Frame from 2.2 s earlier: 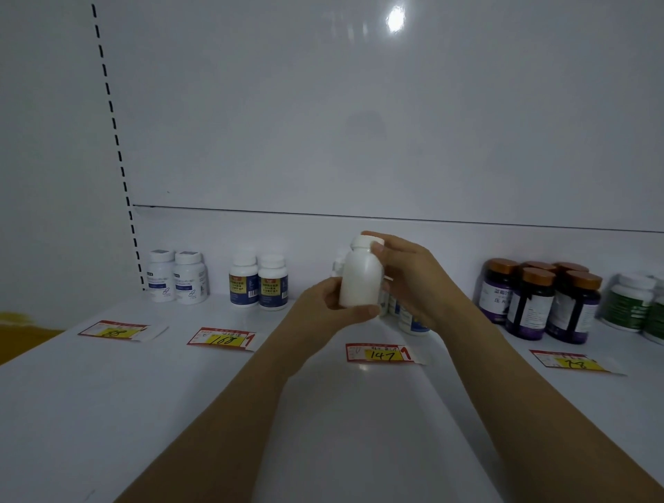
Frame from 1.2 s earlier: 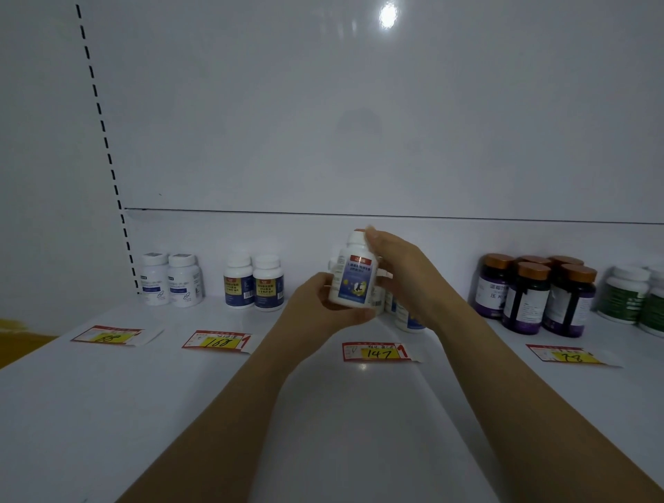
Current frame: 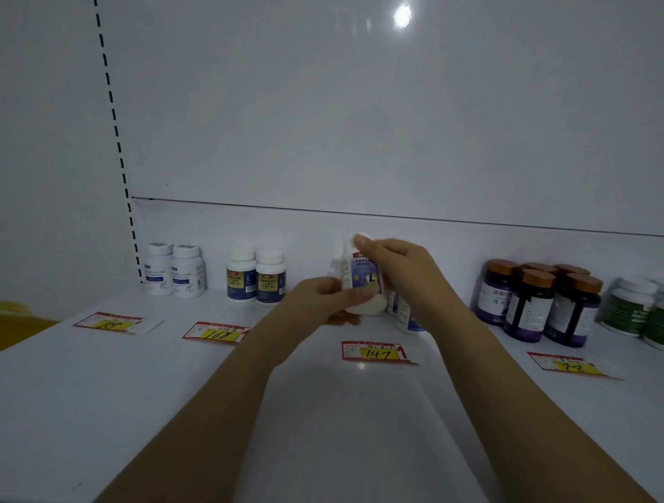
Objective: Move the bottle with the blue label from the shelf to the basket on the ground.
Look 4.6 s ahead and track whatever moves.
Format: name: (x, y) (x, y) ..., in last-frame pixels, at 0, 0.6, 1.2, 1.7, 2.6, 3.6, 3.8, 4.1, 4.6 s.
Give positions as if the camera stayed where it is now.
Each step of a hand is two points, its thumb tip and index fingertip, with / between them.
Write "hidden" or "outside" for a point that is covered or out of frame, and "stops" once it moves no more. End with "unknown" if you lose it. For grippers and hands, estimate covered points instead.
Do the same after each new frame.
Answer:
white bottle with blue label: (363, 278) (360, 281) (375, 293) (378, 301) (379, 308) stops
white bottle with blue label: (408, 317) (408, 317) (408, 317) (408, 317) (403, 271) (369, 285) (366, 280) (360, 278) (363, 274)
left hand: (374, 290)/(368, 292) (364, 303)/(361, 296) (380, 362)/(336, 314) (381, 368)/(337, 313) (392, 347)/(350, 290) (383, 321)/(369, 292) (384, 321)/(375, 290) (377, 315)/(359, 282) (375, 308)/(356, 284)
right hand: (358, 236)/(353, 250) (357, 249)/(361, 252) (372, 272)/(380, 257) (379, 275)/(389, 267) (396, 228)/(399, 228) (371, 236)/(367, 247) (375, 239)/(370, 240) (367, 241)/(360, 237) (367, 242)/(364, 231)

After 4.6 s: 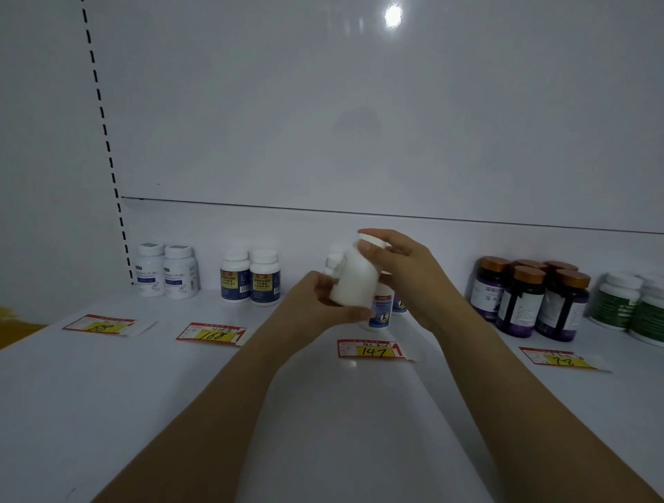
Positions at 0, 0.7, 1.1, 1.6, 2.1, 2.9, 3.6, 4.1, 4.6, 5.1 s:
white bottle with blue label: (358, 273) (354, 272) (341, 268) (337, 259) (355, 288) (408, 287) (395, 315) stops
white bottle with blue label: (333, 264) (333, 264) (333, 264) (333, 264) (333, 264) (333, 264) (333, 264) (317, 282) (311, 257) (330, 281)
left hand: (371, 307)/(351, 283) (368, 311)/(364, 287) (352, 303)/(346, 269) (354, 292)/(341, 258) (362, 276)/(365, 296) (381, 372)/(339, 308) (381, 373)/(339, 313) (379, 365)/(338, 307) (365, 301)/(338, 279) (371, 317)/(367, 293)
right hand: (362, 241)/(358, 230) (366, 242)/(352, 234) (341, 265)/(342, 230) (341, 249)/(344, 212) (357, 242)/(357, 268) (410, 259)/(415, 243) (387, 249)/(390, 226) (331, 262)/(329, 250) (335, 216)/(340, 209) (363, 236)/(350, 235)

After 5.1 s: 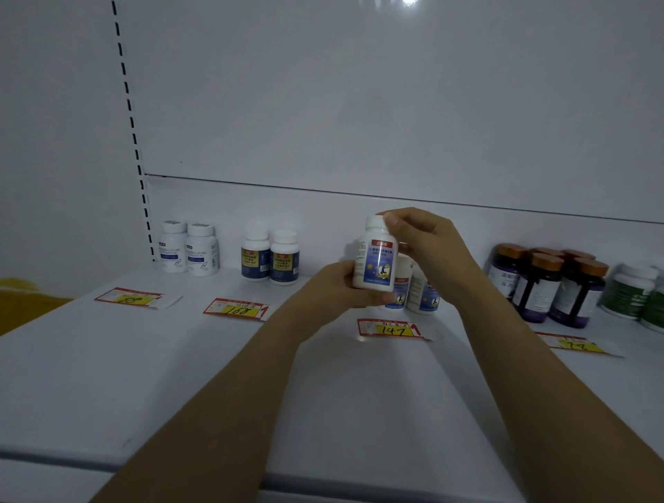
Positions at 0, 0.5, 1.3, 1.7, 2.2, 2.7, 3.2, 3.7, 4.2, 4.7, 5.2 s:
white bottle with blue label: (376, 254) (385, 253) (385, 246) (387, 246) (387, 240) (386, 236) (388, 234) (365, 241) (377, 243) (349, 238) (340, 256)
left hand: (395, 296)/(390, 273) (397, 294)/(394, 270) (388, 278)/(365, 246) (387, 273)/(370, 249) (385, 263)/(371, 247) (383, 265)/(364, 237) (380, 264)/(361, 237) (360, 269)/(340, 228) (377, 274)/(357, 242) (377, 284)/(348, 259) (386, 325)/(344, 287)
right hand: (390, 217)/(376, 216) (394, 212)/(381, 215) (396, 214)/(384, 220) (394, 216)/(386, 216) (397, 218)/(390, 213) (399, 215)/(389, 206) (394, 221)/(384, 213) (355, 257)/(361, 211) (382, 215)/(377, 202) (360, 213)/(360, 207) (350, 243)/(348, 231)

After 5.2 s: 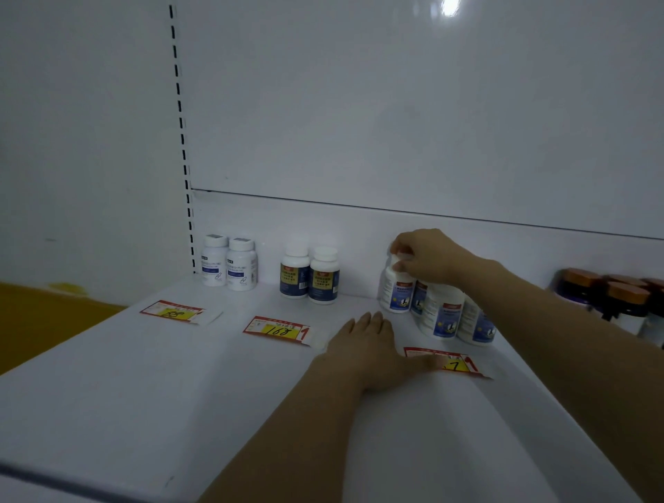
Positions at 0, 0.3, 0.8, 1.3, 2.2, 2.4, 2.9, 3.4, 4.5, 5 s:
white bottle with blue label: (397, 284) (400, 285) (416, 276) stops
white bottle with blue label: (419, 297) (419, 297) (423, 287) (441, 231) (449, 286) (445, 279) (445, 279) (449, 272) (443, 279) (453, 282)
left hand: (437, 357)/(386, 310) (446, 376)/(389, 311) (448, 374)/(389, 309) (443, 328)/(410, 290) (452, 331)/(437, 301) (458, 325)/(441, 293) (456, 314)/(429, 280) (452, 304)/(432, 273) (460, 317)/(428, 278) (462, 327)/(453, 295)
right hand: (394, 263)/(391, 249) (395, 269)/(389, 247) (425, 261)/(424, 256) (441, 187)/(442, 182) (443, 246)/(445, 252) (454, 241)/(449, 252) (456, 239)/(450, 255) (461, 248)/(448, 243) (440, 254)/(434, 238) (450, 249)/(436, 239)

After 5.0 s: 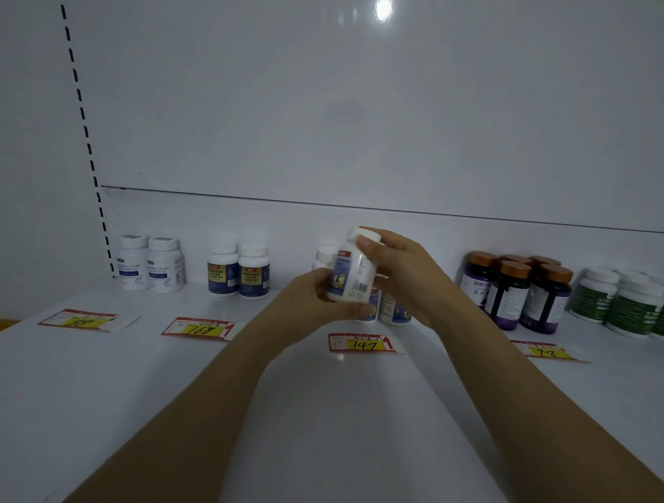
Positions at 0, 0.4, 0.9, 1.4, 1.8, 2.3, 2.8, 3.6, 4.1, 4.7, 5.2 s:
white bottle with blue label: (354, 268) (341, 266) (346, 258) (354, 284) (346, 274) (355, 226) (344, 276) (347, 274) hidden hidden hidden
white bottle with blue label: (380, 263) (380, 263) (380, 263) (380, 263) (380, 263) (380, 263) (381, 244) (382, 209) (343, 275) (347, 274) (353, 276)
left hand: (371, 309)/(365, 280) (346, 304)/(340, 265) (359, 285)/(352, 263) (362, 284)/(361, 286) (360, 301)/(341, 269) (370, 356)/(320, 304) (369, 358)/(317, 302) (369, 334)/(320, 279) (372, 317)/(361, 287) stops
right hand: (359, 237)/(350, 229) (341, 268)/(342, 232) (357, 233)/(355, 215) (358, 243)/(359, 258) (347, 250)/(357, 232) (356, 207)/(358, 193) (353, 250)/(356, 252) (378, 180)/(386, 174) (342, 227)/(350, 252) (349, 231)/(349, 244) (355, 236)/(354, 234)

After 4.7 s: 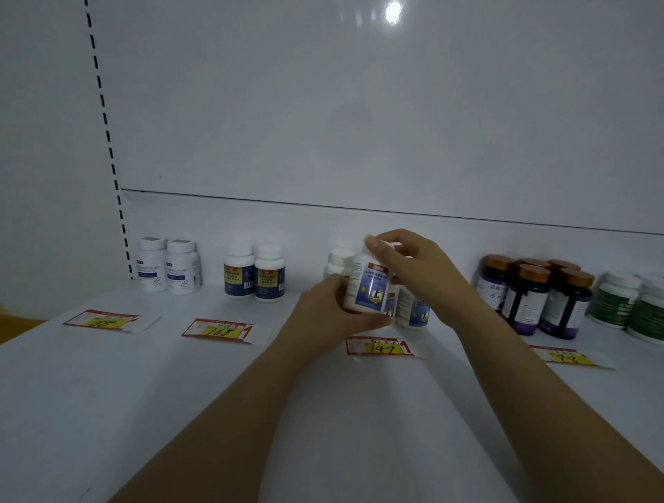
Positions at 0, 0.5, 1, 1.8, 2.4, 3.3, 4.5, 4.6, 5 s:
white bottle with blue label: (370, 278) (375, 280) (372, 278) (374, 264) (375, 265) (366, 255) (375, 267) (376, 271) (399, 229)
left hand: (395, 315)/(377, 287) (393, 318)/(378, 292) (394, 315)/(379, 288) (386, 304)/(369, 278) (384, 303)/(371, 281) (379, 294)/(364, 257) (376, 305)/(365, 277) (377, 306)/(365, 279) (383, 318)/(354, 285)
right hand: (368, 234)/(368, 247) (375, 239)/(372, 238) (380, 244)/(377, 232) (386, 234)/(377, 229) (384, 245)/(373, 242) (368, 236)/(372, 208) (384, 233)/(375, 227) (379, 236)/(376, 230) (402, 202)/(404, 192)

